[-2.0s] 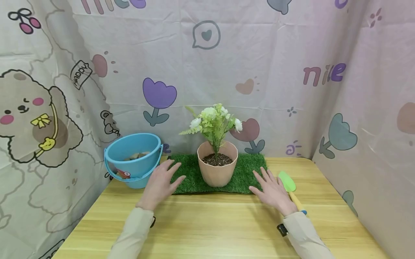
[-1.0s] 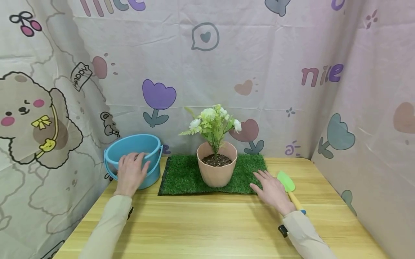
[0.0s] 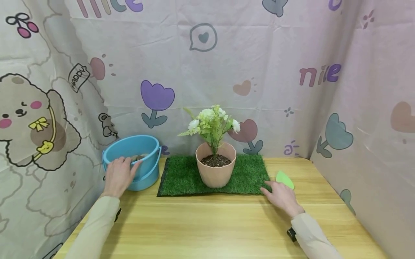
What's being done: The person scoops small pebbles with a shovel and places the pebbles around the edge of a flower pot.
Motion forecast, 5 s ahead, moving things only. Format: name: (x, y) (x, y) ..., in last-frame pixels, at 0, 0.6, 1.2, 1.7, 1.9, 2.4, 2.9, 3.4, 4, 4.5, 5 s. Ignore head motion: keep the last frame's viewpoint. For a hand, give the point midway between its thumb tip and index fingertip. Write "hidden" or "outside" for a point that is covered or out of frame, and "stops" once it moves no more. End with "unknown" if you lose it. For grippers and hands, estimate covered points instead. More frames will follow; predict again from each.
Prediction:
blue plastic bucket: (132, 161) (129, 169) (124, 180) (125, 181) (125, 181) (124, 181) (126, 191) (144, 195) (167, 197) (184, 198) (193, 199)
grey-beige pebble: hidden hidden hidden (126, 176) (126, 176) (126, 176) (130, 185) (146, 188) (163, 190) (177, 190) (184, 191)
brown oval pebble: hidden hidden hidden (116, 184) (116, 184) (116, 184) (118, 195) (134, 198) (153, 200) (168, 201) (175, 202)
left hand: (129, 166) (126, 176) (122, 184) (102, 167) (93, 165) (89, 169) (93, 177) (111, 179) (135, 179) (150, 180) (158, 181)
right hand: (261, 186) (262, 187) (264, 190) (264, 189) (264, 189) (264, 190) (262, 189) (264, 188) (268, 191) (269, 192) (278, 197)

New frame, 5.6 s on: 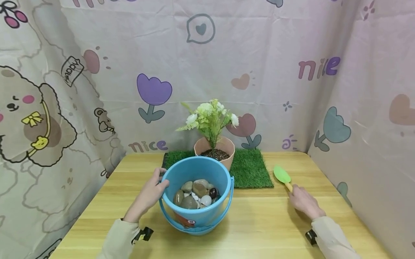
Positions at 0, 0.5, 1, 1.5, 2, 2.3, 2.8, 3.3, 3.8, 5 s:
green toy shovel with yellow handle: (288, 184) (275, 173) (262, 165) (251, 160) (239, 162) (228, 165) (214, 174) (215, 176) (213, 177) (212, 182)
right hand: (290, 195) (278, 183) (265, 173) (252, 167) (242, 168) (231, 172) (218, 179) (218, 181) (216, 181) (214, 184)

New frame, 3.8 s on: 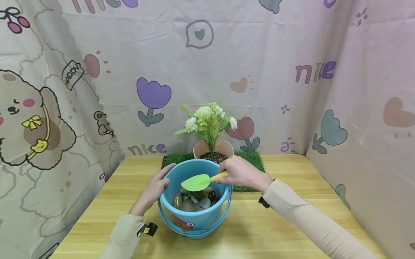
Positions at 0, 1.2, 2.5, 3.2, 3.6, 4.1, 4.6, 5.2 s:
green toy shovel with yellow handle: (211, 179) (211, 184) (201, 185) (201, 185) (203, 181) (204, 178) (205, 176) (205, 174)
grey-beige pebble: (185, 191) (185, 191) (187, 186) (187, 185) (186, 186) (183, 182) (182, 178) (181, 174)
right hand: (215, 183) (213, 186) (204, 184) (204, 183) (205, 183) (204, 181) (208, 178) (209, 178)

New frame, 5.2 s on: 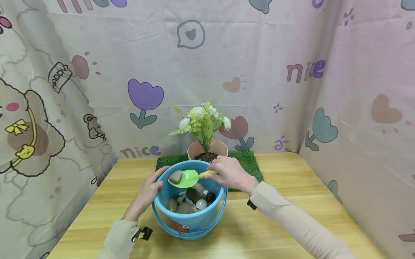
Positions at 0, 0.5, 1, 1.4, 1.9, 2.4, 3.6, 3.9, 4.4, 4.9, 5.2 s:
green toy shovel with yellow handle: (200, 176) (203, 173) (206, 170) (209, 167) (213, 162) (219, 155) (215, 156) (214, 156) (215, 155) (217, 155) (217, 152)
grey-beige pebble: (176, 176) (178, 173) (181, 170) (184, 166) (189, 160) (196, 152) (198, 156) stops
right hand: (204, 179) (206, 176) (209, 172) (212, 169) (217, 165) (222, 158) (219, 158) stops

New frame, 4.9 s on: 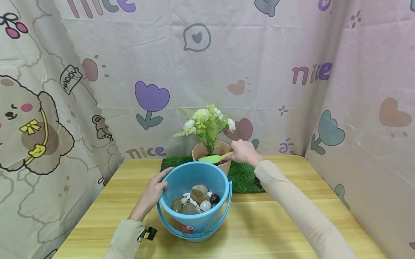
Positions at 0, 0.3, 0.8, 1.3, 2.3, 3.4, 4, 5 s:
green toy shovel with yellow handle: (222, 157) (222, 154) (220, 155) (215, 156) (211, 172) (205, 181) (204, 182) (200, 186)
right hand: (223, 160) (222, 158) (222, 159) (219, 161) (214, 176) (210, 184) (205, 183) (201, 186)

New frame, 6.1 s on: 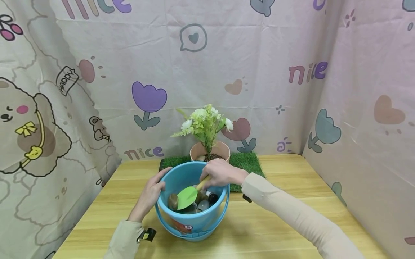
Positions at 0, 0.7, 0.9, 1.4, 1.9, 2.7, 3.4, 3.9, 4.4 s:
green toy shovel with yellow handle: (197, 188) (200, 181) (199, 181) (201, 178) (202, 178) (208, 176) (212, 173) (217, 168) (222, 161)
brown oval pebble: (172, 201) (174, 186) (174, 185) (177, 180) (177, 180) (182, 176) (188, 172) (192, 166) (199, 159)
right hand: (197, 189) (200, 183) (201, 183) (203, 181) (204, 181) (210, 179) (213, 174) (218, 171) (223, 164)

